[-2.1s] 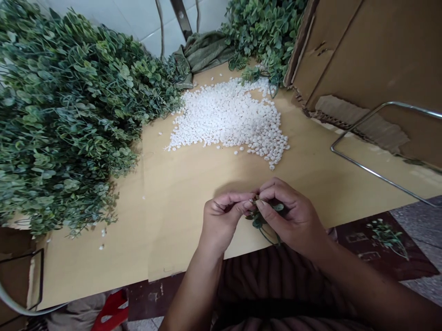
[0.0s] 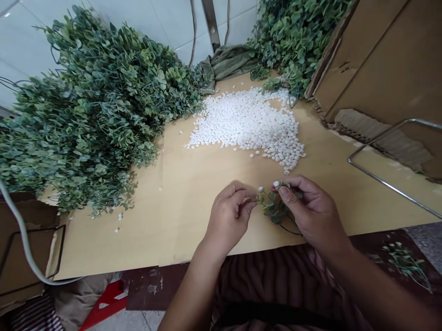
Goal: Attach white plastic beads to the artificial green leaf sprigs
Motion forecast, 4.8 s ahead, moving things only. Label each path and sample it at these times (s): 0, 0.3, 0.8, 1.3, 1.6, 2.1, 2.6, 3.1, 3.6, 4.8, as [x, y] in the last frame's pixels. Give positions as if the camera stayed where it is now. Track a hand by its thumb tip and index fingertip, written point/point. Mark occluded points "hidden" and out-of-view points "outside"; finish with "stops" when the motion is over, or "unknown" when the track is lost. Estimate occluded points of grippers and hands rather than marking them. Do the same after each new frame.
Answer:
artificial green leaf sprig: [274, 205] [276, 194] [271, 195] [271, 192] [269, 193] [269, 191] [271, 200] [268, 196] stops
left hand: [253, 202]/[260, 199] [251, 202]/[256, 206] [254, 200]/[259, 200] [196, 165]/[201, 164] [186, 149]/[189, 146] [202, 163]/[205, 164] [253, 203]/[251, 198] [253, 199]/[250, 197] [258, 204]/[249, 200] [263, 206]/[255, 204]
right hand: [278, 187]/[277, 190] [278, 203]/[279, 185] unknown

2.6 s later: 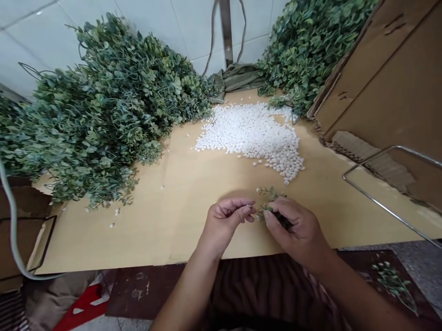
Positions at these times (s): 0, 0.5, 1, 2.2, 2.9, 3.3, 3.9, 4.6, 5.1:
artificial green leaf sprig: [271, 206] [268, 203] [269, 200] stops
left hand: [255, 207]/[253, 203] [255, 204]/[251, 202] [259, 208]/[250, 205] [264, 211]/[256, 208] [264, 210]/[258, 207] [265, 209]/[259, 208] [263, 209]/[257, 208] stops

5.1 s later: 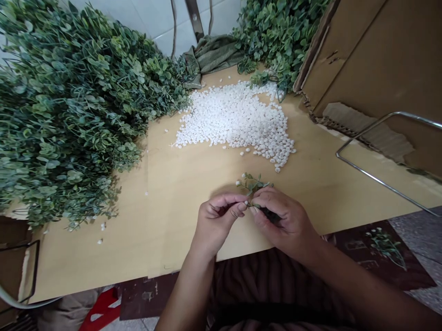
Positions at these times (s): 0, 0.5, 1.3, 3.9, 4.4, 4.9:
left hand: [251, 205]/[247, 201] [251, 205]/[249, 203] [253, 202]/[249, 200] [167, 117]/[163, 115] [167, 112]/[163, 109] [161, 135]/[161, 143]

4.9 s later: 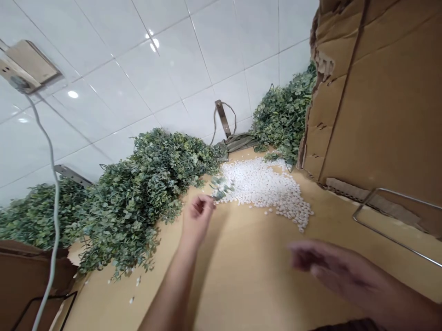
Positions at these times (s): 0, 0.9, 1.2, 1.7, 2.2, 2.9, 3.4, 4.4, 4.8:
artificial green leaf sprig: [221, 190] [266, 247] [268, 242] [270, 246] [272, 254] [274, 255] [273, 255] [274, 261] [273, 260]
white plastic bead: hidden hidden hidden [262, 229] [264, 243] [267, 244] [266, 244] [270, 248] hidden
left hand: [213, 201]/[212, 205] [239, 219]/[241, 219] [251, 209]/[254, 208] [266, 231]/[261, 225] [270, 246]/[264, 242] [274, 247]/[266, 242] [273, 248]/[266, 242] [278, 251]/[270, 248] [278, 250]/[271, 247]
right hand: [309, 269]/[291, 257] [278, 234]/[278, 237] [279, 225]/[281, 242] [275, 231]/[282, 249] [272, 241]/[274, 252] [274, 244]/[275, 254] [275, 245]/[275, 253] [274, 253]/[276, 265] [275, 250]/[274, 259]

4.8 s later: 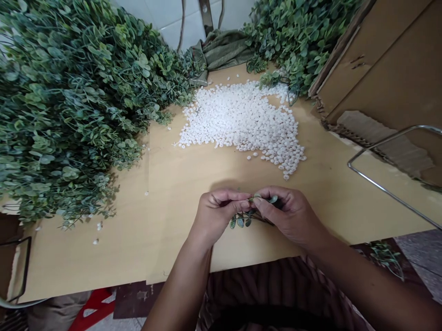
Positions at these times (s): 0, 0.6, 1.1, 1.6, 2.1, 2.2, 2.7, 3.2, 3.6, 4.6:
left hand: [259, 204]/[250, 198] [260, 205]/[250, 199] [258, 202]/[250, 199] [255, 195]/[250, 192] stops

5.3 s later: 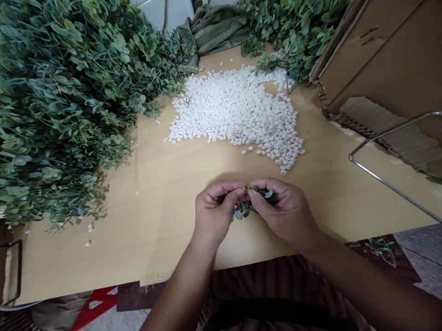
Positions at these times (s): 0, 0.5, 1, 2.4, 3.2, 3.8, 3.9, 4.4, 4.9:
artificial green leaf sprig: [248, 204] [249, 203] [250, 203] [251, 203] [261, 219] [245, 220] [245, 221] [244, 228] [242, 227]
white plastic bead: hidden [246, 189] [246, 188] [246, 211] [253, 233] [240, 209] [238, 205] [241, 205] hidden
white plastic bead: hidden hidden hidden hidden hidden hidden [250, 149] [247, 170] [241, 214]
left hand: [249, 189]/[246, 189] [248, 190]/[247, 191] [252, 191]/[247, 187] [236, 186]/[237, 171] [246, 186]/[257, 180] [236, 153]/[241, 150] [243, 152]/[247, 148] [230, 158]/[235, 158] [243, 221]/[242, 209]
right hand: [250, 192]/[246, 199] [250, 191]/[246, 197] [251, 192]/[247, 197] [254, 220]/[246, 225] [275, 211]/[267, 207] [253, 202]/[246, 206] [252, 205]/[244, 204] [253, 209]/[246, 211] [240, 202]/[235, 206]

